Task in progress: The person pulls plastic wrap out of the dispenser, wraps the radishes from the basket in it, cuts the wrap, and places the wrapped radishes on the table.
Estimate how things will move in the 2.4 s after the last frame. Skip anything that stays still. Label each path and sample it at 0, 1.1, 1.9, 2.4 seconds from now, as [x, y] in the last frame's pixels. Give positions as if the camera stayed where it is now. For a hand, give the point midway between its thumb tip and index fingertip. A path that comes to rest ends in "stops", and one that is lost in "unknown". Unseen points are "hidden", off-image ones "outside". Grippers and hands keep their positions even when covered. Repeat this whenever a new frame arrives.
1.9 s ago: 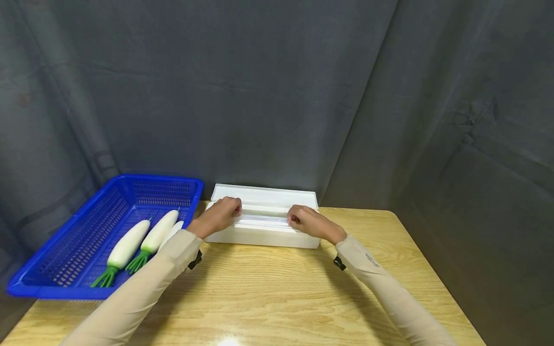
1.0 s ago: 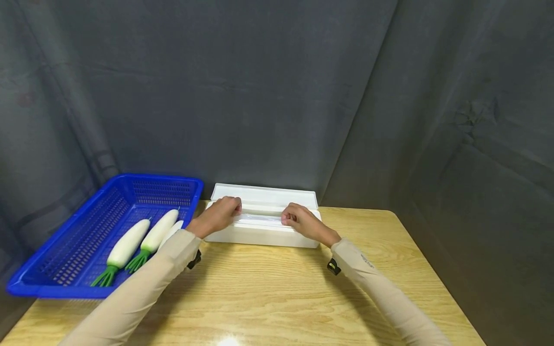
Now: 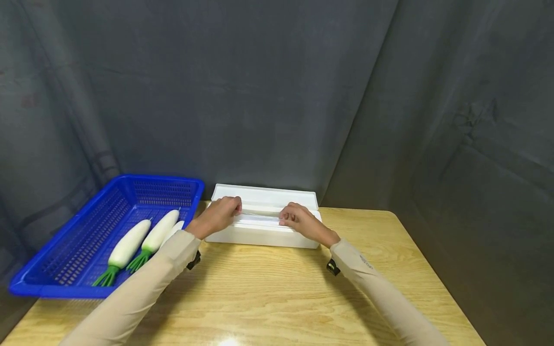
right hand: [282, 224] [289, 221] [298, 222] [300, 220]

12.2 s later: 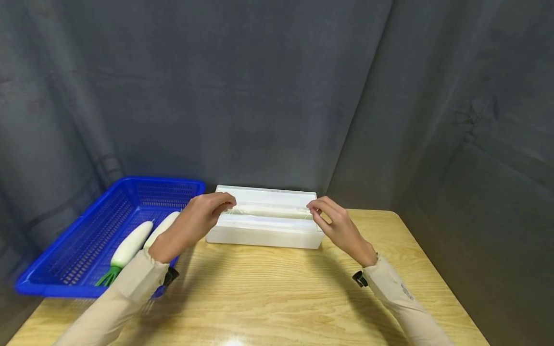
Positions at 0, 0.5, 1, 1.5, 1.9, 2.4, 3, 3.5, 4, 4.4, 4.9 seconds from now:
left hand: [234, 207] [230, 208] [230, 206] [229, 206] [228, 208] [231, 210] [224, 215] [227, 216] stops
right hand: [314, 212] [314, 213] [314, 213] [316, 212] [316, 213] [316, 219] [311, 229] [310, 231] [301, 227] [307, 220] [318, 226]

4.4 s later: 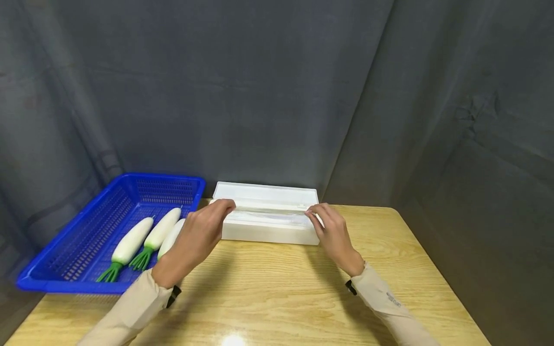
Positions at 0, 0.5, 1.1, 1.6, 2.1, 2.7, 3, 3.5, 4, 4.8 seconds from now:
left hand: [232, 211] [233, 211] [234, 229] [228, 228] [228, 211] [229, 205] stops
right hand: [310, 216] [320, 222] [322, 222] [320, 220] [322, 215] [320, 218] [317, 213] [318, 216] [313, 222] [319, 228]

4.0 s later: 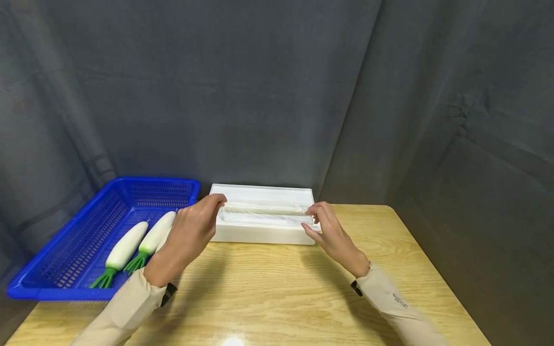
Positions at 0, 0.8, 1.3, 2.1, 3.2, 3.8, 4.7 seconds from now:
clear plastic wrap: [266, 211] [266, 215] [265, 214] [265, 211] [264, 215] [263, 213] [268, 224]
left hand: [223, 206] [222, 208] [213, 212] [210, 207] [212, 213] [213, 207] [221, 228]
right hand: [309, 222] [314, 228] [317, 222] [317, 218] [317, 217] [320, 216] [324, 215]

